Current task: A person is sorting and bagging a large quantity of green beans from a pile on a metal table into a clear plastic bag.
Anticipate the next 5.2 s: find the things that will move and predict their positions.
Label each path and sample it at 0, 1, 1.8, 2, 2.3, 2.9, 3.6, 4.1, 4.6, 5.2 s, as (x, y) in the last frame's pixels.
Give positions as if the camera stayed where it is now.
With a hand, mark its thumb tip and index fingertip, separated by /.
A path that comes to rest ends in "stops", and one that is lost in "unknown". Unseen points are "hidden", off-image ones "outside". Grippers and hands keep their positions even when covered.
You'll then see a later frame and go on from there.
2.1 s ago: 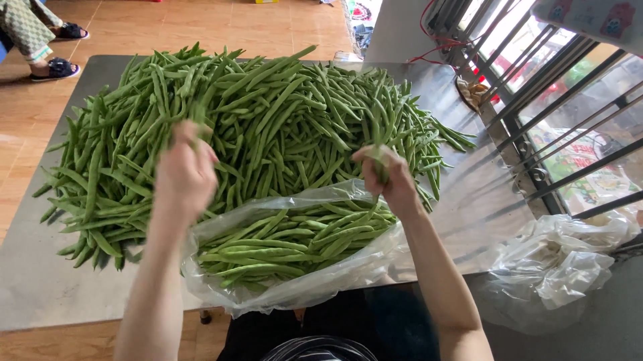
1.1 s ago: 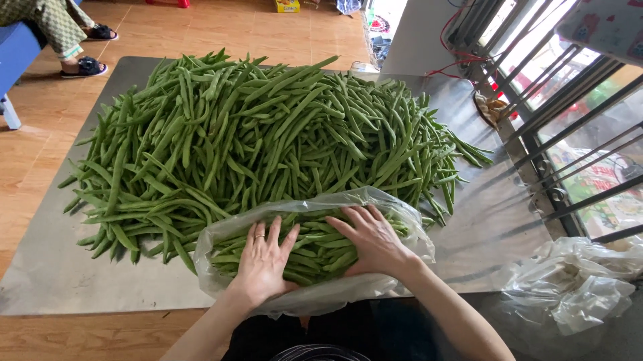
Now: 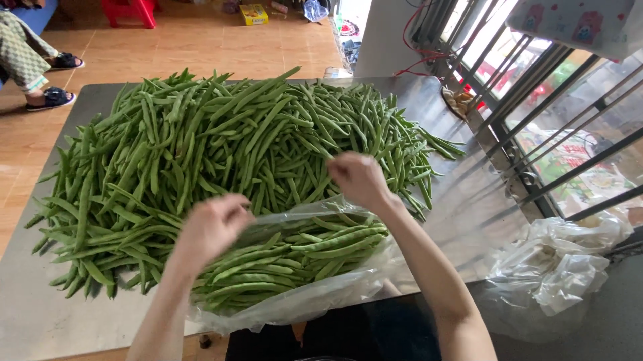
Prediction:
handful of green beans: hidden (153, 109) (187, 151) (195, 150) (185, 163) (274, 254) hidden hidden hidden hidden
handful of green beans: hidden (348, 125) (335, 148) (388, 124) (392, 130) (320, 240) hidden hidden hidden hidden
handful of green beans: hidden hidden hidden hidden hidden hidden hidden hidden (177, 185) (145, 161)
handful of green beans: hidden hidden hidden hidden hidden hidden hidden hidden (382, 151) (397, 133)
left hand: (248, 222)/(249, 209) (156, 114)/(163, 114) (197, 167)/(196, 166) (200, 165)/(189, 164) (179, 184)/(175, 172) (263, 267)/(274, 257) (280, 332)/(267, 295) (214, 246)/(213, 237) (199, 200)/(185, 198) (166, 181)/(156, 169)
right hand: (330, 174)/(328, 171) (345, 136)/(343, 135) (337, 147)/(335, 138) (370, 122)/(364, 124) (382, 143)/(377, 139) (330, 241)/(323, 235) (344, 291)/(343, 287) (380, 173)/(383, 183) (371, 159)/(378, 165) (377, 144)/(382, 146)

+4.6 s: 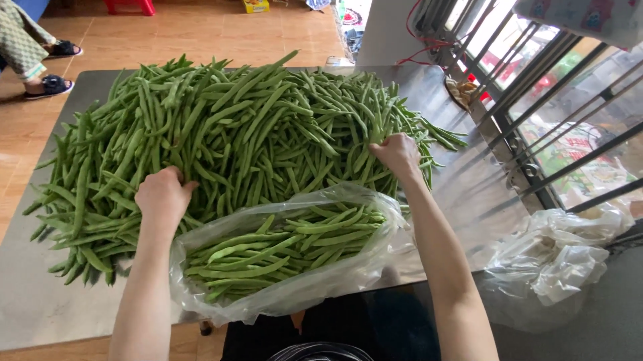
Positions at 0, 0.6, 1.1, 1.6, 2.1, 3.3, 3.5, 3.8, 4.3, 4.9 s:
handful of green beans: (173, 172) (139, 147) (188, 150) (166, 113) (160, 111) (195, 110) (201, 102) (188, 103) (172, 98) (273, 234)
handful of green beans: (382, 140) (397, 122) (381, 122) (360, 101) (249, 146) (250, 129) (247, 119) (245, 136) (274, 109) (347, 141)
left hand: (195, 189)/(181, 186) (160, 167)/(150, 155) (190, 161)/(178, 166) (166, 103)/(171, 106) (174, 95)/(181, 95) (194, 96)/(209, 86) (208, 103)/(222, 103) (205, 115)/(199, 120) (183, 122)/(180, 111) (262, 249)/(268, 229)
right hand: (370, 149)/(378, 155) (377, 133)/(381, 136) (371, 140)/(375, 146) (351, 101)/(352, 94) (263, 142)/(259, 140) (242, 153)/(247, 153) (239, 132)/(245, 134) (264, 130)/(255, 125) (288, 124)/(286, 107) (335, 154)/(332, 155)

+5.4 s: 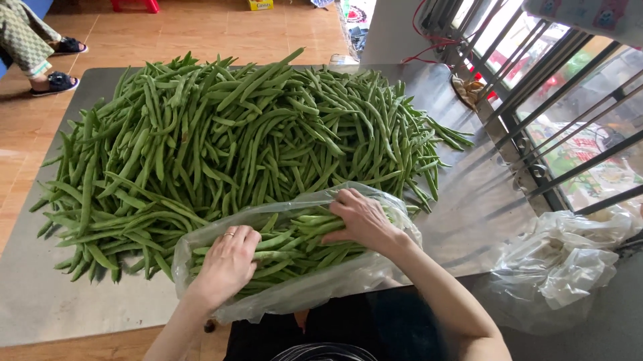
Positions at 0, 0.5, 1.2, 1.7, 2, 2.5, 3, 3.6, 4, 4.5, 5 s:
handful of green beans: hidden hidden hidden hidden hidden (226, 82) (216, 62) (256, 73) (207, 59) (190, 66) (240, 89)
handful of green beans: hidden hidden hidden hidden hidden (356, 111) (368, 98) (314, 111) (311, 109) (353, 82) (299, 106)
left hand: (250, 262)/(255, 242) (262, 274)/(268, 229) (258, 298)/(261, 226) (229, 184)/(227, 172) (221, 99)/(228, 96) (233, 102)/(236, 94) (231, 84)/(225, 95) (259, 96)/(256, 76) (221, 81)/(220, 73) (206, 73)/(213, 84) (241, 103)/(244, 95)
right hand: (323, 243)/(335, 212) (346, 265)/(328, 199) (379, 274)/(355, 198) (385, 280)/(362, 205) (351, 226)/(341, 184) (362, 126)/(365, 119) (366, 103)/(362, 108) (322, 117)/(318, 110) (323, 123)/(326, 115) (362, 100)/(368, 105) (305, 117)/(302, 105)

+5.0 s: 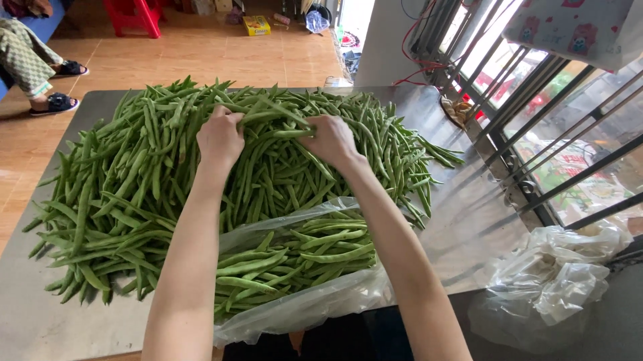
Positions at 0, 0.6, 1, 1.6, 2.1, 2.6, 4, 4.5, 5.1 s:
handful of green beans: (239, 114) (216, 91) (264, 245) (257, 269) (243, 273) (243, 273) hidden hidden hidden
handful of green beans: (296, 130) (364, 105) (382, 162) (340, 243) hidden hidden hidden hidden hidden
handful of green beans: hidden hidden hidden hidden hidden hidden hidden (229, 146) (236, 124)
handful of green beans: hidden hidden hidden hidden hidden hidden hidden (308, 135) (325, 133)
left hand: (240, 127)/(243, 120) (224, 100)/(224, 113) (241, 256)/(246, 250) (258, 300)/(249, 253) (270, 331)/(263, 330) (178, 273)/(176, 269) (249, 180)/(241, 184) (246, 171)/(242, 159) (226, 130)/(227, 121)
right hand: (302, 141)/(299, 129) (352, 108)/(342, 111) (373, 164)/(363, 161) (351, 262)/(358, 237) (360, 297)/(344, 219) (365, 289)/(353, 219) (309, 161)/(314, 161) (306, 160)/(308, 147) (320, 138)/(321, 140)

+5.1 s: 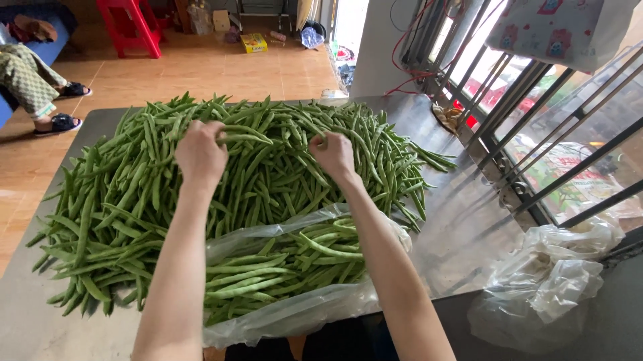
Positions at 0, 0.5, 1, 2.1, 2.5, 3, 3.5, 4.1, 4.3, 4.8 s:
handful of green beans: (231, 134) (235, 136) (207, 86) (258, 260) hidden hidden hidden hidden hidden hidden
handful of green beans: (318, 140) (310, 148) (304, 155) (325, 235) hidden hidden hidden hidden hidden hidden
left hand: (221, 140)/(222, 132) (223, 143)/(226, 131) (209, 102)/(211, 103) (274, 282)/(253, 250) (259, 316)/(257, 252) (216, 264)/(196, 238) (174, 257)/(170, 261) (225, 181)/(222, 183) (241, 167)/(237, 166) (239, 169)/(234, 161)
right hand: (312, 146)/(314, 147) (303, 160)/(305, 155) (302, 170)/(310, 158) (334, 250)/(326, 227) (327, 307)/(347, 294) (381, 233)/(393, 207) (387, 234)/(394, 203) (347, 247)/(344, 224) (296, 183)/(300, 186) (256, 166)/(258, 170)

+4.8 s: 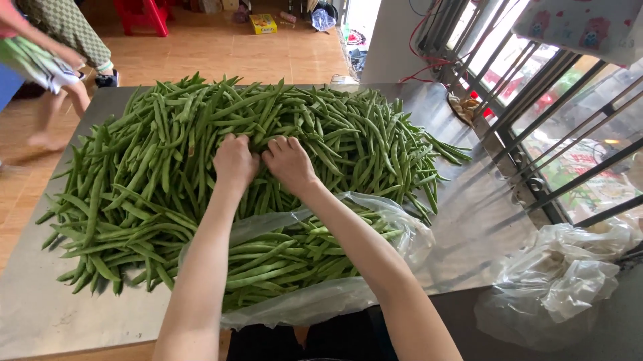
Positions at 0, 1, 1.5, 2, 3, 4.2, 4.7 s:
handful of green beans: (241, 140) (242, 178) (231, 176) (222, 153) (192, 112) (265, 146) (280, 247)
handful of green beans: (273, 140) (329, 109) (323, 117) (324, 126) (269, 192) (375, 134) (339, 227)
left hand: (251, 156)/(246, 148) (248, 189)/(235, 186) (242, 191)/(235, 192) (236, 163)/(227, 171) (204, 118)/(210, 113) (287, 173)/(276, 180) (285, 267)/(284, 247)
right hand: (269, 154)/(271, 158) (322, 124)/(322, 124) (315, 130)/(317, 128) (319, 136)/(320, 143) (284, 188)/(278, 189) (364, 134)/(358, 149) (345, 252)/(362, 230)

